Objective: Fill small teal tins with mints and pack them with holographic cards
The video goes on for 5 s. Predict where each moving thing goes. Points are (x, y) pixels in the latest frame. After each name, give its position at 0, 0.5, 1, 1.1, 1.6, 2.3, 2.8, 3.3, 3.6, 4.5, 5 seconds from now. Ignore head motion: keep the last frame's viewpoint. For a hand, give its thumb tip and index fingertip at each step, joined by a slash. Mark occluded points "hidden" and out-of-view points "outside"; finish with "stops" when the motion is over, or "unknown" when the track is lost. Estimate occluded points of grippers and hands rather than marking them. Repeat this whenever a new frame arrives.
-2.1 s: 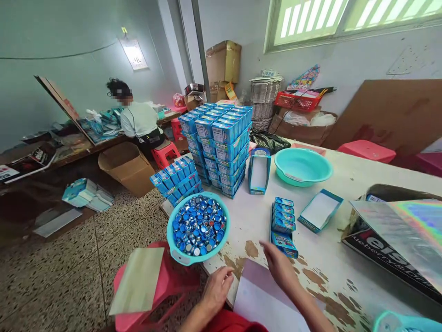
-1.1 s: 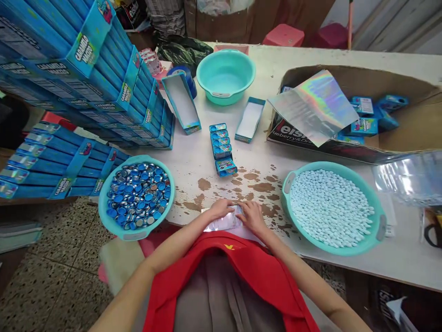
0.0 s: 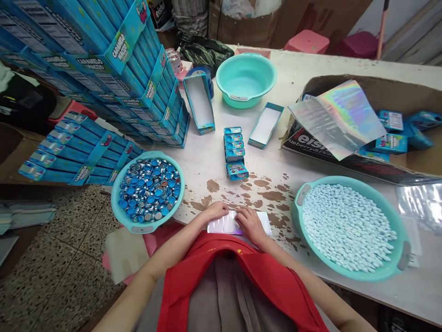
teal display tray of mint tins: (235, 153) (234, 152) (232, 158) stops
small holographic sticker strip: hidden (249, 189) (255, 164) (251, 167) (228, 174) (225, 170) (229, 169) stops
left hand: (226, 213)/(227, 215) (232, 173)/(233, 171) (224, 177)/(223, 171) (221, 181)/(221, 176) (228, 178)/(229, 179) (219, 172)/(222, 165) (219, 182)/(222, 175) (230, 210)/(226, 209) (234, 213)/(233, 214) (235, 207)/(235, 212) (240, 189)/(241, 193)
right hand: (236, 217)/(234, 219) (257, 186)/(258, 190) (265, 166)/(268, 169) (262, 169)/(264, 172) (236, 174)/(236, 177) (231, 170)/(232, 172) (233, 169)/(241, 167) (244, 219)/(246, 217) (243, 224)/(242, 210) (244, 213)/(246, 216) (243, 182)/(247, 188)

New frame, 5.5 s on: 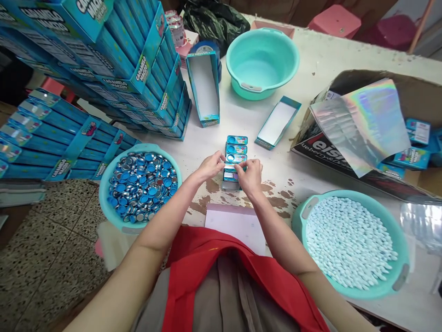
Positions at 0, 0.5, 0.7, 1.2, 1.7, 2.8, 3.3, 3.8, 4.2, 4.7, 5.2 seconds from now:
small holographic sticker strip: hidden hidden hidden hidden hidden hidden hidden hidden (254, 216) (239, 180) (231, 156)
left hand: (223, 166)/(227, 161) (220, 177)/(225, 165) (218, 187)/(221, 187) (239, 218)/(236, 213) (237, 214)/(237, 215) (237, 213)/(236, 215) (236, 213)/(236, 215) (236, 213)/(236, 215) (242, 207)/(242, 210) (237, 181)/(237, 183) (222, 159)/(224, 155)
right hand: (236, 165)/(238, 168) (236, 164)/(244, 160) (247, 172)/(253, 166) (243, 222)/(244, 209) (242, 223)/(242, 213) (246, 228)/(242, 216) (251, 227)/(248, 226) (244, 228)/(241, 220) (259, 217)/(262, 221) (245, 179)/(247, 182) (238, 157)/(244, 155)

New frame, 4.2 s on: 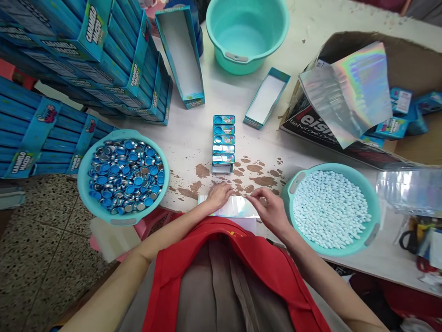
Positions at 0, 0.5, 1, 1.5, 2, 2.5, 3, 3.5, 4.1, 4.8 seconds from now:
small holographic sticker strip: (243, 196) (227, 161) (218, 138) (222, 139) stops
small holographic sticker strip: hidden hidden hidden hidden hidden hidden (241, 167) (218, 129) (223, 130) (223, 130)
left hand: (232, 189)/(233, 193) (224, 163)/(225, 165) (210, 143)/(211, 138) (210, 166)/(210, 173) (235, 196)/(235, 199) (234, 194)/(233, 198) (237, 171)/(237, 176) (210, 131)/(213, 127) (209, 172)/(212, 174) (238, 197)/(236, 199)
right hand: (248, 196)/(251, 200) (232, 160)/(236, 164) (226, 138)/(231, 136) (244, 170)/(247, 166) (240, 205)/(240, 192) (246, 208)/(242, 210) (246, 166)/(247, 169) (225, 128)/(229, 127) (245, 170)/(246, 166) (243, 209)/(242, 197)

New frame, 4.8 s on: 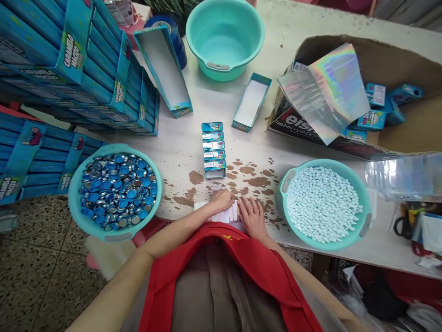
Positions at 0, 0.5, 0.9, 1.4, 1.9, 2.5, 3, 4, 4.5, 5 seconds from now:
holographic sticker sheet with white backing: (224, 214) (228, 212) (222, 211) (222, 211) (222, 211) (222, 211) (222, 211) (216, 258) (212, 253) (223, 296)
small holographic sticker strip: hidden (250, 202) (253, 186) (250, 171) (208, 127) (209, 131) (211, 126) hidden hidden hidden
left hand: (233, 201)/(232, 203) (232, 197)/(231, 202) (254, 191)/(253, 184) (241, 172)/(245, 174) (199, 130)/(203, 124) (200, 128)/(199, 126) (195, 167)/(200, 167) (184, 284)/(190, 285) (181, 235)/(180, 220) (192, 277)/(198, 263)
right hand: (240, 213)/(238, 200) (254, 203)/(255, 203) (257, 185)/(258, 189) (256, 171)/(258, 177) (215, 129)/(219, 135) (213, 123)/(220, 121) (231, 166)/(229, 168) (250, 224)/(250, 216) (234, 241)/(247, 213) unknown

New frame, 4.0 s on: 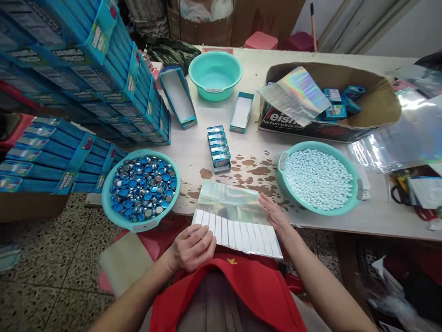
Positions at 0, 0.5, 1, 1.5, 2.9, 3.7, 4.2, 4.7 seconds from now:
holographic sticker sheet with white backing: (235, 219) (230, 228) (246, 245) (305, 108) (328, 73) (421, 98) outside outside
loose holographic foil sheets: (295, 96) (295, 96) (295, 96) (295, 96) (325, 88) (397, 106) (429, 114) (434, 135)
left hand: (211, 244)/(216, 243) (200, 220)/(196, 213) (217, 236)/(219, 233) (258, 135)/(252, 132) (221, 92)/(212, 93) unknown
right hand: (259, 198)/(258, 195) (247, 211)/(255, 193) unknown

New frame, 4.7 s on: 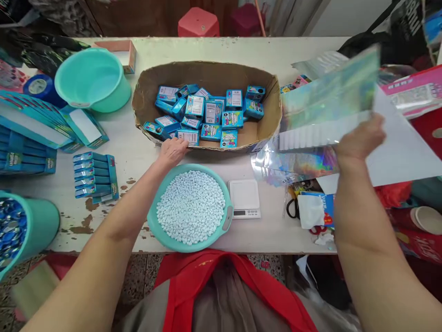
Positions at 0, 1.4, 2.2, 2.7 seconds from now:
holographic sticker sheet with white backing: (328, 115) (304, 134) stops
left hand: (191, 148)/(187, 147) (185, 168)/(179, 156) (151, 192)/(148, 184) (142, 182)/(141, 174)
right hand: (358, 122)/(363, 113) (254, 225)/(248, 217) (259, 181)/(259, 169) (219, 145)/(216, 122)

